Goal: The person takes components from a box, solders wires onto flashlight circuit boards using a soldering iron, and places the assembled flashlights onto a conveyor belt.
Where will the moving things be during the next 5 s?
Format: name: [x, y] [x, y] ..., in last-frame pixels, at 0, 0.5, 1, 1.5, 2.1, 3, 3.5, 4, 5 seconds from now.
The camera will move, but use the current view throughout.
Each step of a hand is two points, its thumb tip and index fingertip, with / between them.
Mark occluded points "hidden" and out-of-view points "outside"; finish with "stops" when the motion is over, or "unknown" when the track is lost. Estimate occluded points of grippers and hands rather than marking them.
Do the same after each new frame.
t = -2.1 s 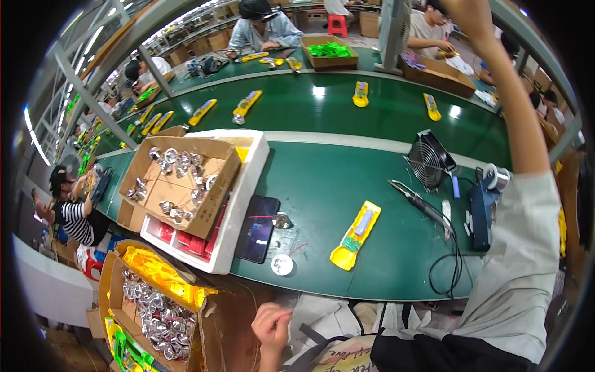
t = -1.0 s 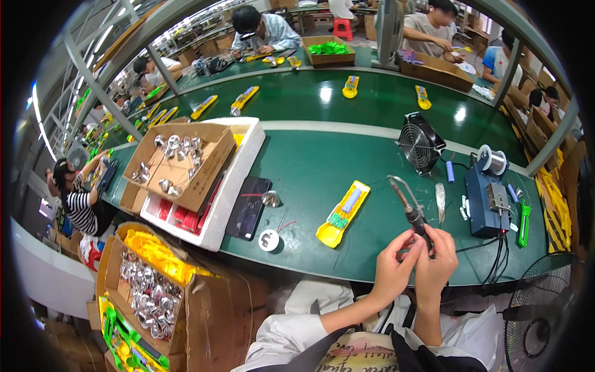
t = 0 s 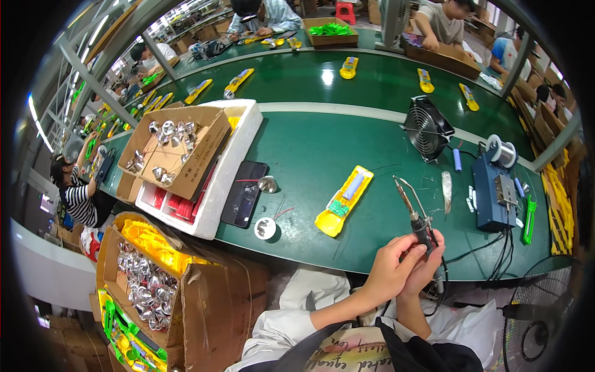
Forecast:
soldering iron: [420, 227] [441, 209] [441, 213] [428, 245] [425, 249] [395, 250] [392, 251] [391, 251] [425, 255]
silver LED reflector with wires: [265, 228] [265, 228] [274, 216] hidden hidden hidden hidden hidden hidden
left hand: [418, 247]/[422, 240] [274, 222]/[273, 221] [283, 213]/[281, 213] [325, 236]/[323, 232] [329, 237]/[326, 232] [331, 231]/[328, 227] [329, 231]/[327, 227] [327, 231]/[326, 227] [331, 236]/[330, 228]
right hand: [444, 248]/[427, 231] [474, 219]/[446, 197] [444, 212]/[447, 194] [431, 231]/[432, 228] [423, 238]/[429, 234] [387, 242]/[402, 236] [385, 244]/[400, 237] [385, 241]/[399, 238] [423, 241]/[432, 240]

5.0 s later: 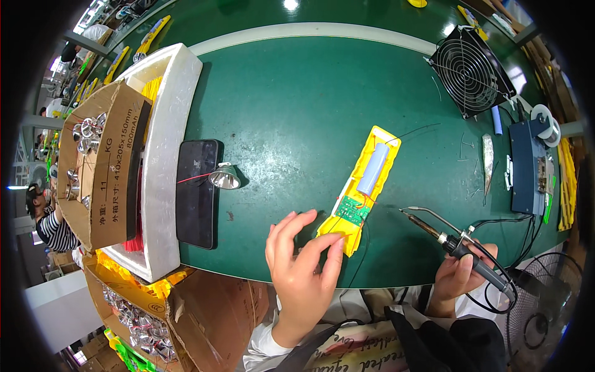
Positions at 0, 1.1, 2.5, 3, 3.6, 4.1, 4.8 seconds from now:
soldering iron: [455, 247] [421, 251] [430, 257] [474, 243] [474, 227] [482, 222] [486, 219]
yellow flashlight body with circuit board: [363, 190] [363, 190] [363, 190] [368, 183] [229, 12] [233, 3] [214, 7]
silver LED reflector with wires: hidden hidden hidden hidden [220, 80] [222, 43] [197, 31]
left hand: [336, 245]/[334, 237] [343, 237]/[338, 235] [340, 236]/[337, 234] [361, 213]/[333, 188] [233, 26]/[214, 23] [234, 5]/[222, 4] [280, 12]/[271, 17]
right hand: [468, 257]/[473, 246] [427, 265]/[445, 247] [440, 272]/[453, 254] [484, 251]/[487, 243] [479, 233]/[483, 221] [486, 227]/[483, 226] [493, 229]/[491, 224]

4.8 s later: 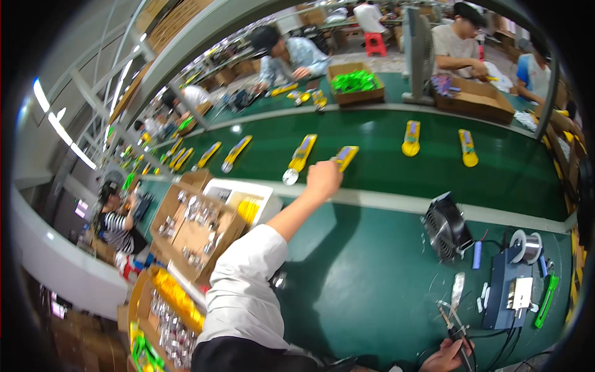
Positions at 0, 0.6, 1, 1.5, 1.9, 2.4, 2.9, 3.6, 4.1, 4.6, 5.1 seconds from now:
soldering iron: [456, 334] [462, 350] [456, 348] [439, 355] [435, 355] [438, 351] [421, 357] [385, 350] stops
yellow flashlight body with circuit board: [342, 160] [356, 307] stops
silver LED reflector with wires: [280, 280] [280, 280] [287, 277] hidden hidden hidden hidden [318, 326] hidden hidden hidden
left hand: [338, 173]/[332, 174] [290, 300]/[286, 294] [271, 274]/[268, 271] [295, 317]/[290, 317] [323, 314]/[322, 312] [330, 326]/[329, 322] [334, 329]/[332, 327] [343, 329]/[341, 325] stops
right hand: [460, 341]/[463, 337] [466, 359]/[470, 353] [460, 356]/[462, 350] [443, 363]/[448, 357] [438, 361]/[443, 357] [442, 356]/[448, 353] [424, 363]/[433, 359] [386, 357]/[398, 352] [382, 356]/[395, 350] stops

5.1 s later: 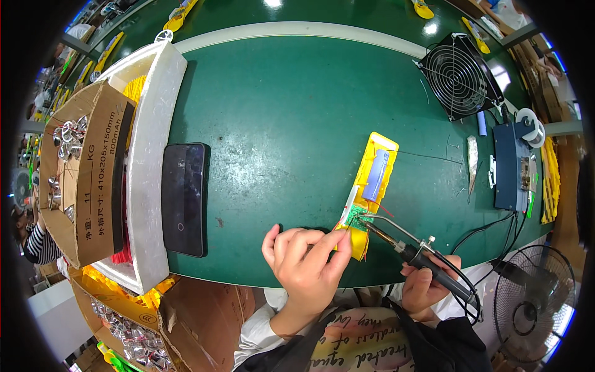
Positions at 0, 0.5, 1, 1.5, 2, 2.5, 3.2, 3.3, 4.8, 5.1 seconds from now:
soldering iron: [415, 257] [416, 258] [427, 261] [442, 258] [451, 250] [449, 249] [423, 264] [422, 264] [418, 264] [417, 264]
silver LED reflector with wires: hidden hidden hidden [309, 252] [306, 243] [313, 265] [307, 261] stops
left hand: [338, 237]/[338, 237] [338, 237]/[338, 235] [337, 236]/[337, 233] [312, 233]/[305, 224] [309, 236]/[303, 228] [330, 252]/[331, 251] [337, 250]/[341, 249] stops
right hand: [423, 272]/[435, 255] [420, 274]/[437, 259] [433, 275]/[445, 260] [450, 270]/[456, 259] [460, 257]/[463, 251] [457, 255]/[461, 251] [435, 276]/[443, 261] [433, 276]/[442, 261] [423, 277]/[438, 261] [430, 276]/[438, 261]

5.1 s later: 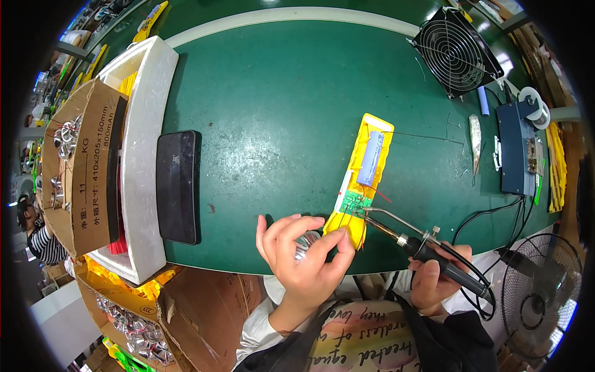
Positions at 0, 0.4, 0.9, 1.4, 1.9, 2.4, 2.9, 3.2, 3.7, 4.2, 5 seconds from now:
soldering iron: [418, 249] [426, 253] [437, 250] [442, 248] [464, 243] [473, 227] [473, 217] [478, 210] [498, 209] [494, 213] [471, 207]
yellow flashlight body with circuit board: [361, 180] [361, 180] [361, 180] [361, 180] [368, 185] [240, 37] outside outside stops
yellow flashlight body with circuit board: outside outside outside outside outside outside outside outside [314, 23] [358, 138] [358, 138]
silver LED reflector with wires: [306, 245] [306, 245] [310, 244] [289, 208] [266, 166] [242, 122] [203, 25] outside stops
left hand: [334, 238]/[337, 236] [335, 237]/[338, 237] [336, 234]/[338, 234] [331, 235]/[330, 235] [348, 233]/[321, 187] [235, 94]/[194, 69] outside outside [321, 66]/[304, 65] [98, 139]/[103, 141] [109, 192]/[105, 157]
right hand: [432, 263]/[441, 247] [435, 264]/[449, 249] [450, 263]/[453, 248] [456, 261]/[459, 246] [473, 256]/[475, 245] [481, 235]/[482, 228] [477, 220]/[475, 216] [485, 215]/[482, 211] [506, 214]/[496, 213] [501, 222]/[485, 216] [474, 213]/[471, 209]

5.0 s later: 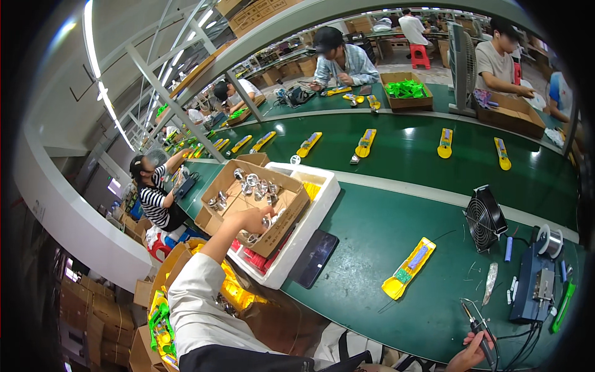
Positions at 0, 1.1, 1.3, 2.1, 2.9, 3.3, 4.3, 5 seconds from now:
soldering iron: [480, 330] [475, 332] [476, 332] [476, 334] [470, 325] [461, 325] [434, 310] [431, 310]
bunch of silver LED reflectors: [268, 220] [352, 252] [360, 235] stops
left hand: [265, 233]/[272, 213] [345, 248]/[359, 235] [340, 241]/[358, 221] [341, 240]/[338, 241] [373, 288]/[374, 285] [384, 292]/[383, 289] unknown
right hand: [481, 333]/[480, 332] [478, 338]/[481, 333] [480, 339]/[483, 335] [481, 339]/[485, 335] [474, 327]/[479, 326] [465, 327]/[471, 326] [438, 313]/[449, 312] [433, 312]/[446, 314]

